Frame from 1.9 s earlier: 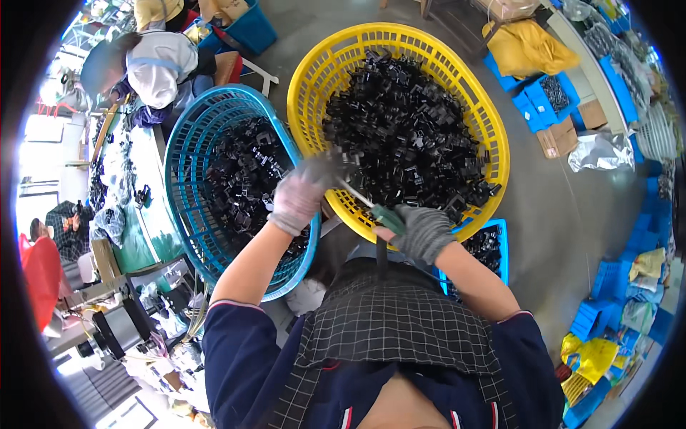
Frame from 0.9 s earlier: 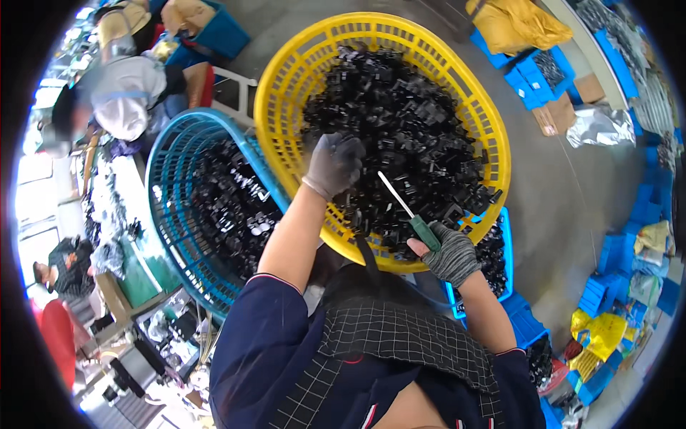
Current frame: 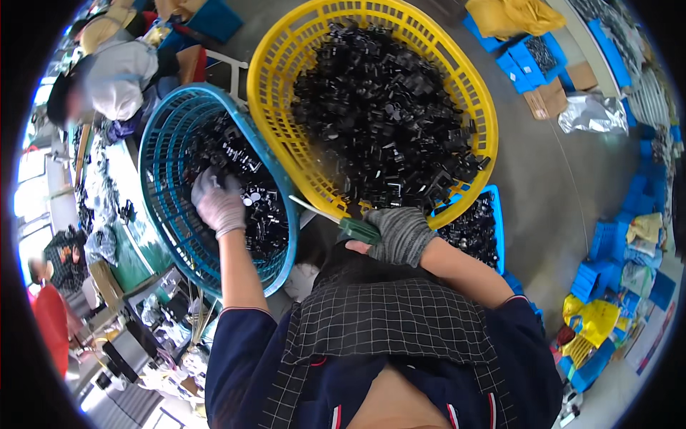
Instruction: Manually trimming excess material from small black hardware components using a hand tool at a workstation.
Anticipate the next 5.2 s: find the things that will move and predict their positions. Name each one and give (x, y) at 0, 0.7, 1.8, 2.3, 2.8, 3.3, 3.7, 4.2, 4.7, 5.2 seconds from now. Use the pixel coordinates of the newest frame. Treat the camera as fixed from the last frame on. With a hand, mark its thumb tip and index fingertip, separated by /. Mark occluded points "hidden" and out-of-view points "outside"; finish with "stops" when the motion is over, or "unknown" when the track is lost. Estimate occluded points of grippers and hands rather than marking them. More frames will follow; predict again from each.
green-handled screwdriver: (340, 222) (408, 204) (420, 190) (339, 212) (349, 198) (402, 182) (364, 188) (342, 212) (437, 202) (372, 189)
bunch of black hardware parts: hidden hidden (381, 146) (290, 196) hidden hidden hidden hidden hidden hidden
bunch of black hardware parts: hidden hidden hidden hidden hidden (316, 113) (310, 155) (234, 198) hidden hidden
bunch of black hardware parts: hidden hidden hidden hidden hidden hidden hidden hidden (402, 103) (340, 144)
left hand: (241, 168)/(242, 162) (357, 150)/(363, 138) (384, 151)/(377, 143) (285, 185)/(289, 176) (270, 160)/(253, 147) (322, 130)/(314, 122) (309, 162)/(311, 145) (232, 187)/(240, 180) (406, 114)/(398, 99) (325, 151)/(331, 128)
right hand: (350, 248)/(374, 227) (405, 229)/(426, 221) (415, 213)/(435, 211) (351, 235)/(373, 209) (352, 227)/(377, 205) (392, 212)/(411, 197) (369, 219)/(389, 199) (352, 242)/(371, 212) (428, 226)/(440, 215) (377, 217)/(401, 201)

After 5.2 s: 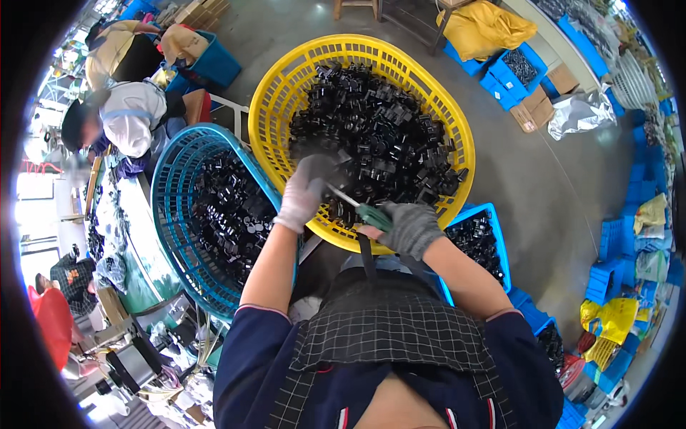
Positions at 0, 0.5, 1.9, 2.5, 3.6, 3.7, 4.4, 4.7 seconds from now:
green-handled screwdriver: (359, 207) (371, 210) (307, 230) (407, 200) (303, 220) (304, 216) (376, 177) (378, 202)
bunch of black hardware parts: hidden hidden hidden (379, 165) (267, 199) hidden hidden hidden
left hand: (316, 178)/(320, 157) (279, 189)/(289, 183) (240, 223)/(228, 209) (369, 165)/(367, 151) (263, 206)/(255, 192) (252, 206)/(241, 189) (309, 153)/(306, 145) (314, 170)/(314, 164)
right hand: (364, 231)/(387, 218) (373, 239)/(393, 222) (322, 251)/(346, 230) (404, 216)/(428, 217) (311, 238)/(337, 219) (316, 233)/(339, 216) (376, 200)/(388, 184) (385, 228)/(403, 216)

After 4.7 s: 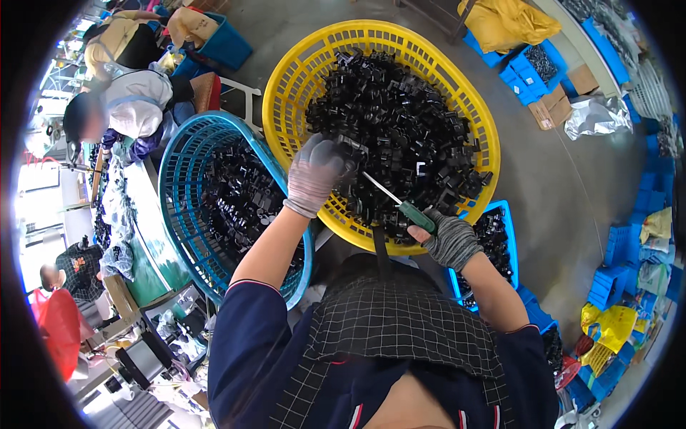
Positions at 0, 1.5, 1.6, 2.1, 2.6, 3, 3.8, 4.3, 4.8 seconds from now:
green-handled screwdriver: (401, 204) (440, 207) (432, 217) (454, 230) (483, 251) (434, 225) (467, 239) (454, 240) (435, 232)
bunch of black hardware parts: hidden (398, 147) (390, 150) (268, 229) hidden hidden hidden hidden hidden
bunch of black hardware parts: hidden hidden hidden hidden (469, 172) (407, 165) hidden hidden hidden
bunch of black hardware parts: hidden hidden hidden hidden hidden hidden hidden (440, 190) (250, 231)
left hand: (335, 167)/(335, 160) (395, 159)/(392, 140) (384, 163)/(381, 143) (267, 235)/(258, 215) (464, 169)/(469, 161) (410, 162)/(413, 149) (417, 187)/(407, 169) (425, 183)/(438, 174) (253, 228)/(240, 217)
right hand: (408, 233)/(424, 218) (444, 251)/(450, 243) (440, 257)/(445, 247) (450, 271)/(458, 259) (463, 282)/(472, 271) (440, 264)/(450, 247) (454, 275)/(465, 257) (452, 273)/(463, 264) (436, 270)/(449, 251)

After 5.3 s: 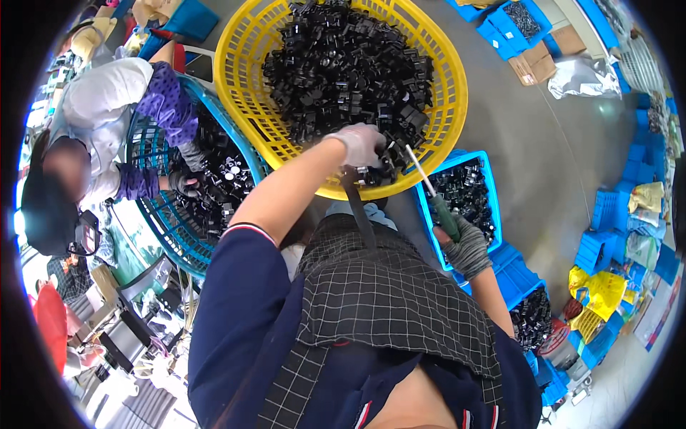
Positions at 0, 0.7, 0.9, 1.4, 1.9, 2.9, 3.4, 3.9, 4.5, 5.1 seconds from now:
green-handled screwdriver: (434, 195) (349, 192) (399, 182) (423, 200) (381, 179) (394, 137) (348, 169) (380, 154) (388, 132) (357, 156)
bunch of black hardware parts: (384, 149) (239, 147) hidden hidden hidden hidden hidden hidden hidden hidden
bunch of black hardware parts: hidden hidden hidden (397, 140) (349, 127) hidden hidden hidden hidden hidden
bunch of black hardware parts: hidden hidden hidden hidden hidden (363, 83) (270, 132) hidden hidden hidden
left hand: (375, 157)/(379, 142) (245, 151)/(240, 138) (241, 160)/(231, 144) (389, 140)/(398, 127) (327, 128)/(330, 113) (362, 78)/(359, 72) (259, 121)/(269, 120) (390, 66)/(380, 61) (357, 67)/(359, 65) (292, 77)/(292, 72)
right hand: (431, 232)/(443, 220) (374, 222)/(391, 202) (405, 217)/(419, 203) (421, 232)/(437, 225) (391, 215)/(409, 203) (394, 173)/(412, 170) (363, 202)/(383, 185) (393, 195)/(405, 195) (385, 167)/(402, 173) (363, 203)/(380, 191)

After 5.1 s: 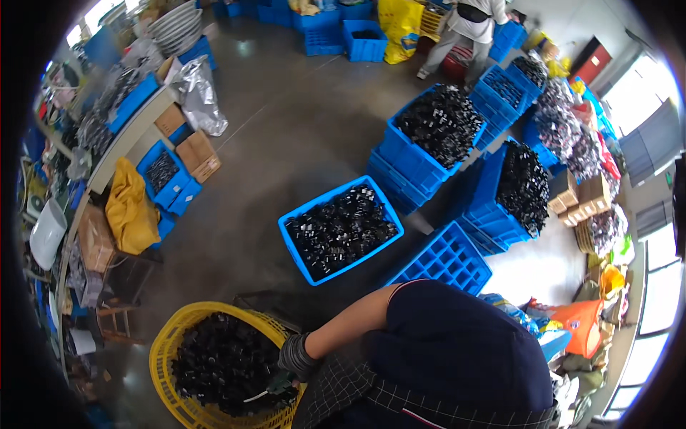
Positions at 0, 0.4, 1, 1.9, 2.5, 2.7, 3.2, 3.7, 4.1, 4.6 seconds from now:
green-handled screwdriver: (268, 391) (272, 353) (275, 336) (288, 373) (271, 329) (271, 352) (290, 384) (292, 331) (282, 341) (315, 407)
bunch of black hardware parts: hidden hidden hidden hidden (218, 336) (229, 359) outside hidden hidden hidden
bunch of black hardware parts: hidden hidden hidden hidden hidden hidden hidden (244, 324) (251, 348) outside
left hand: (236, 404)/(234, 401) (241, 358)/(232, 353) (232, 360)/(235, 350) outside (220, 332)/(216, 333) (224, 364)/(214, 362) outside (246, 325)/(238, 333) (253, 354)/(242, 346) outside
right hand: (302, 386)/(297, 366) (303, 357)/(305, 341) (305, 344)/(301, 333) (307, 375)/(300, 354) (292, 345)/(299, 324) (291, 360)/(297, 338) (310, 384)/(305, 362) (314, 344)/(315, 323) (306, 351)/(308, 328) (327, 399)/(317, 378)

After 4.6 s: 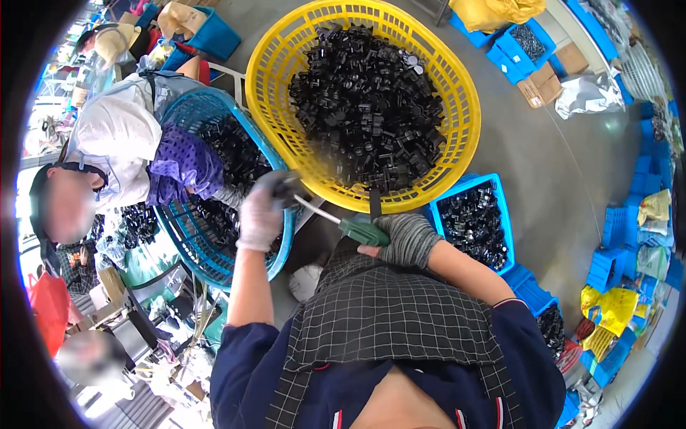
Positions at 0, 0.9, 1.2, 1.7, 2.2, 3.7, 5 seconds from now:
green-handled screwdriver: (341, 222) (429, 191) (435, 191) (415, 202) (381, 198) (381, 212) (401, 198)
bunch of black hardware parts: hidden hidden (375, 141) (371, 161) (274, 164) hidden hidden
left hand: (276, 197)/(281, 175) (377, 193)/(381, 193) (372, 142)/(375, 132) (370, 169)/(379, 159) (271, 192)/(279, 179) (316, 166)/(311, 145) (339, 184)/(347, 176)
right hand: (364, 247)/(381, 228) (428, 221)/(442, 215) (430, 224)/(443, 219) (421, 238)/(436, 227) (396, 231)/(409, 219) (394, 244)/(411, 233) (405, 233)/(423, 224)

